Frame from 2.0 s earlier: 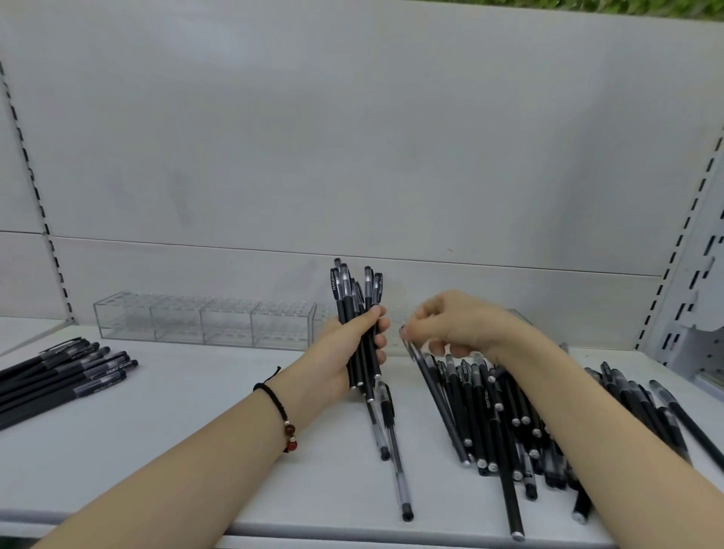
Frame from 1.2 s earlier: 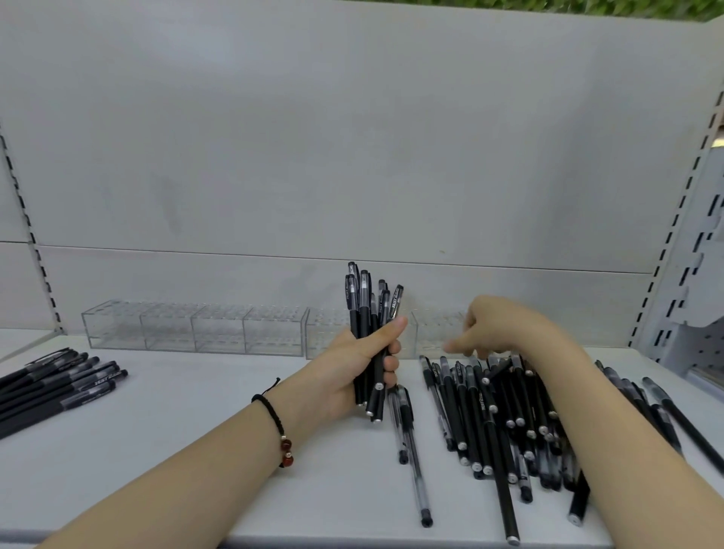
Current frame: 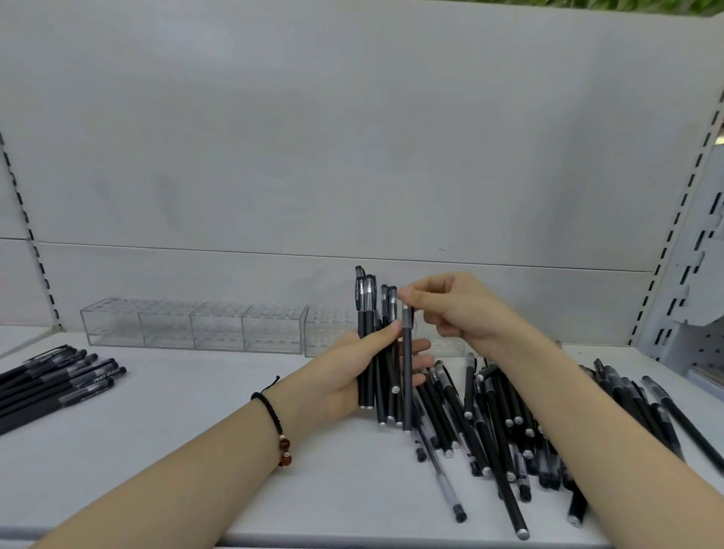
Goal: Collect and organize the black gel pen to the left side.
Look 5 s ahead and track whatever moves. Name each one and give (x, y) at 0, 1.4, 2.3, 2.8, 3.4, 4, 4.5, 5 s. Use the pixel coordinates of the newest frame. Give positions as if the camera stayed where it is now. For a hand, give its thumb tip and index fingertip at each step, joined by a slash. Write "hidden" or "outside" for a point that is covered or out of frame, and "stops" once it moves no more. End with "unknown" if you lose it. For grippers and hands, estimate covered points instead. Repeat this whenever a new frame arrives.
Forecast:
bunch of black gel pens: (379, 345) (382, 345) (358, 330) (369, 328) (364, 334) (361, 340) (348, 331) (162, 341)
left hand: (408, 321)/(421, 336) (414, 322)/(419, 328) (396, 308)/(386, 321) (403, 320)/(400, 315) (403, 370)/(396, 355) (395, 363)/(382, 353) (383, 342)/(372, 340) (170, 355)/(174, 334)
right hand: (395, 294)/(400, 299) (406, 289)/(407, 296) (404, 351)/(421, 357) (387, 292)/(390, 292) (379, 296)/(372, 238) (375, 301)/(357, 264) (374, 313)/(375, 325) (347, 347)/(345, 353)

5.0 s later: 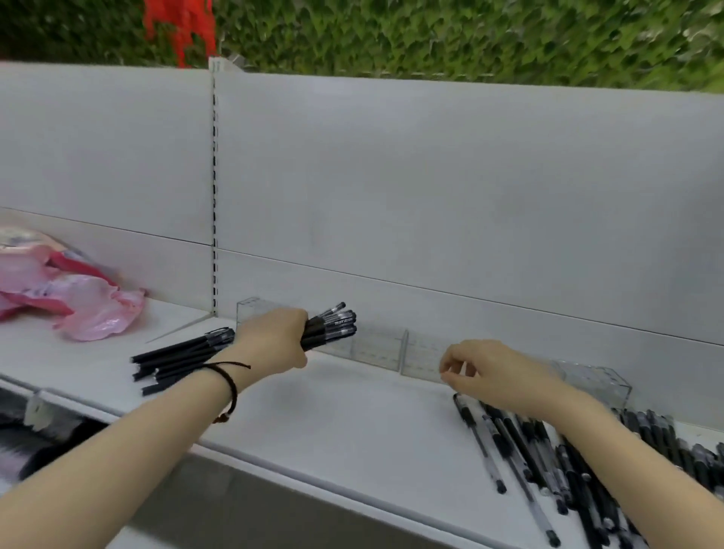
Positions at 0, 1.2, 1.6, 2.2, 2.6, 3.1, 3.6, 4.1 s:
bunch of black gel pens: hidden hidden hidden hidden hidden (565, 383) (521, 395) (521, 391)
left hand: (304, 348)/(308, 333) (270, 357)/(267, 353) (387, 384)/(390, 353) (539, 381)/(525, 352) (572, 383)/(560, 390) (537, 370)/(551, 391) (532, 371)/(551, 379) (535, 354)/(550, 367)
right hand: (447, 372)/(444, 377) (328, 368)/(332, 347) (436, 388)/(432, 365) (592, 403)/(577, 396) (598, 403)/(578, 402) (580, 386)/(576, 385) (564, 388)/(556, 385) (533, 403)/(585, 412)

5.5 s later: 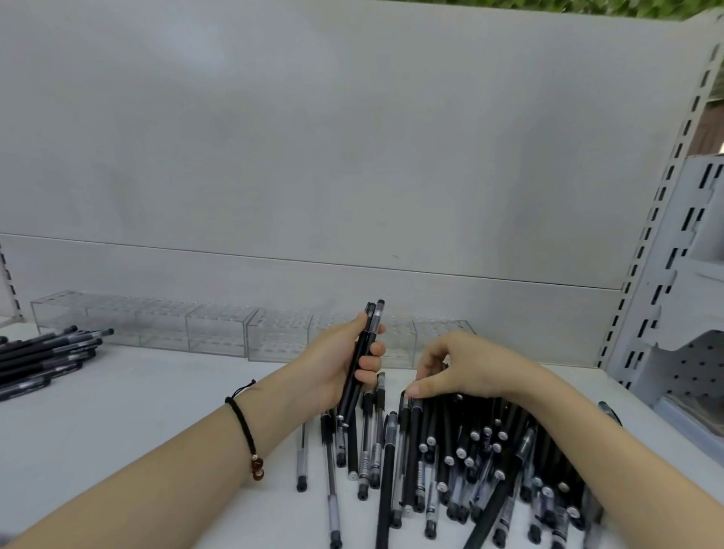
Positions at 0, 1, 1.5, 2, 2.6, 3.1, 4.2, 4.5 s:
bunch of black gel pens: (361, 362) (352, 349) (372, 363) (373, 357) (368, 362) (376, 366) (360, 357) (373, 361)
black gel pen: hidden (422, 405) (422, 354) hidden hidden hidden hidden hidden
black gel pen: hidden hidden hidden hidden (426, 420) (400, 378) hidden hidden
black gel pen: hidden hidden hidden hidden hidden hidden (414, 366) (381, 356)
left hand: (370, 313)/(382, 333) (363, 296)/(378, 321) (396, 320)/(401, 339) (402, 319)/(395, 335) (400, 326)/(394, 340) (408, 322)/(423, 339) (398, 312)/(391, 334) (407, 316)/(406, 341)
right hand: (401, 393)/(418, 385) (423, 378)/(463, 379) (430, 305)/(428, 301) (425, 335)/(464, 361) (416, 364)/(435, 372) (405, 311)/(408, 316) (421, 304)/(422, 309) (414, 312)/(429, 313)

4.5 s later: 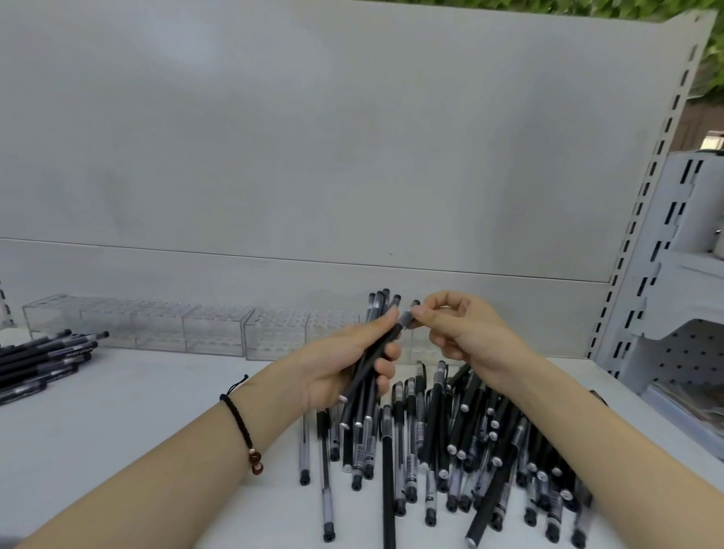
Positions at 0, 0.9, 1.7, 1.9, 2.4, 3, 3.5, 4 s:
bunch of black gel pens: (371, 357) (301, 325) (322, 345) (333, 352) (371, 340) (392, 352) (382, 352) (383, 352)
left hand: (404, 311)/(404, 336) (331, 287)/(313, 307) (353, 301)/(355, 325) (375, 312)/(370, 326) (406, 302)/(391, 319) (429, 317)/(416, 334) (424, 319)/(409, 332) (424, 321)/(410, 332)
right hand: (410, 308)/(425, 309) (344, 376)/(368, 368) (357, 308)/(362, 313) (362, 316)/(375, 328) (421, 370)/(460, 369) (432, 290)/(439, 301) (488, 337)/(489, 343) (464, 352)/(489, 350)

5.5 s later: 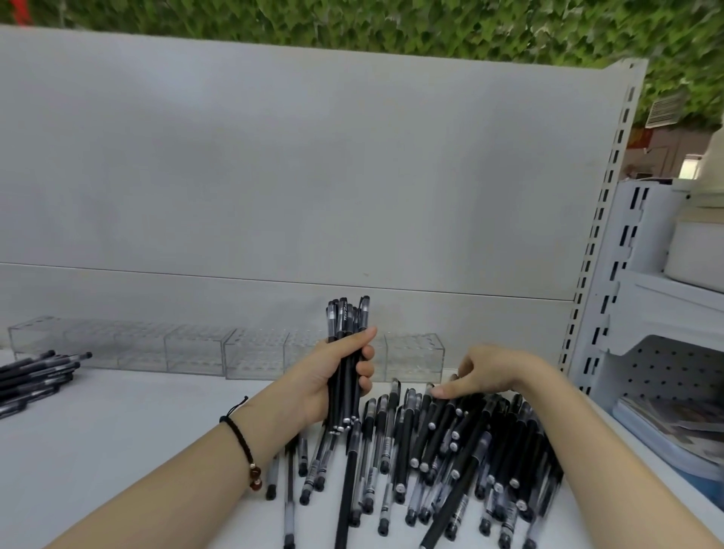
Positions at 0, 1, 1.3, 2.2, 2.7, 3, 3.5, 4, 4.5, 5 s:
bunch of black gel pens: (345, 362) (369, 379) (351, 365) (352, 369) (350, 367) (342, 364) (358, 375) (356, 374) (352, 374) (362, 372)
black gel pen: (404, 441) (404, 441) (404, 441) (404, 441) (404, 441) (394, 451) (389, 368) hidden hidden hidden
black gel pen: hidden hidden hidden hidden hidden hidden hidden (434, 428) (416, 386) (382, 359)
left hand: (384, 332)/(370, 346) (410, 349)/(398, 361) (390, 331)/(375, 344) (389, 334)/(383, 348) (385, 328)/(385, 339) (379, 329)/(373, 337) (394, 340)/(407, 361) (390, 356)/(395, 362) (389, 337)/(386, 345) (404, 343)/(400, 354)
right hand: (426, 387)/(458, 385) (394, 315)/(397, 308) (411, 366)/(432, 369) (403, 331)/(405, 314) (387, 379)/(391, 361) (394, 411)/(399, 387) (396, 329)/(394, 306) (434, 391)/(452, 386) (413, 345)/(411, 324) (387, 312)/(388, 287)

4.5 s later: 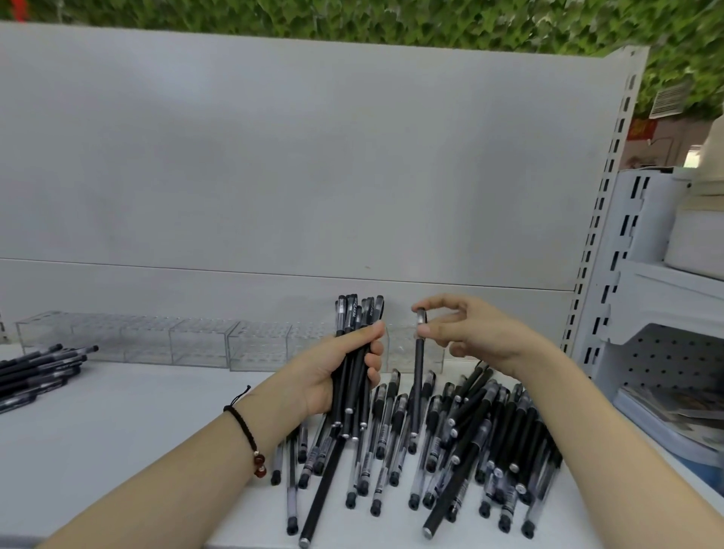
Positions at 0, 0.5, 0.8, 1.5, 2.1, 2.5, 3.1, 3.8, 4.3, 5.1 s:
bunch of black gel pens: (354, 364) (364, 362) (322, 330) (212, 371) (10, 319) outside outside hidden hidden hidden
black gel pen: (417, 376) (384, 349) hidden hidden hidden hidden hidden hidden hidden hidden
left hand: (390, 328)/(387, 336) (405, 333)/(402, 344) (363, 319)/(355, 306) (251, 402)/(256, 376) (1, 351)/(7, 326) (13, 362)/outside outside (17, 362)/(33, 345) (240, 386)/(240, 354) (434, 350)/(418, 331)
right hand: (415, 335)/(412, 315) (389, 303)/(389, 279) (345, 279)/(342, 244) (226, 318)/(210, 275) (154, 364)/(142, 369) (98, 375)/(91, 381) (78, 397)/(72, 402) (117, 400)/(133, 367) (300, 394)/(303, 356) (467, 345)/(473, 344)

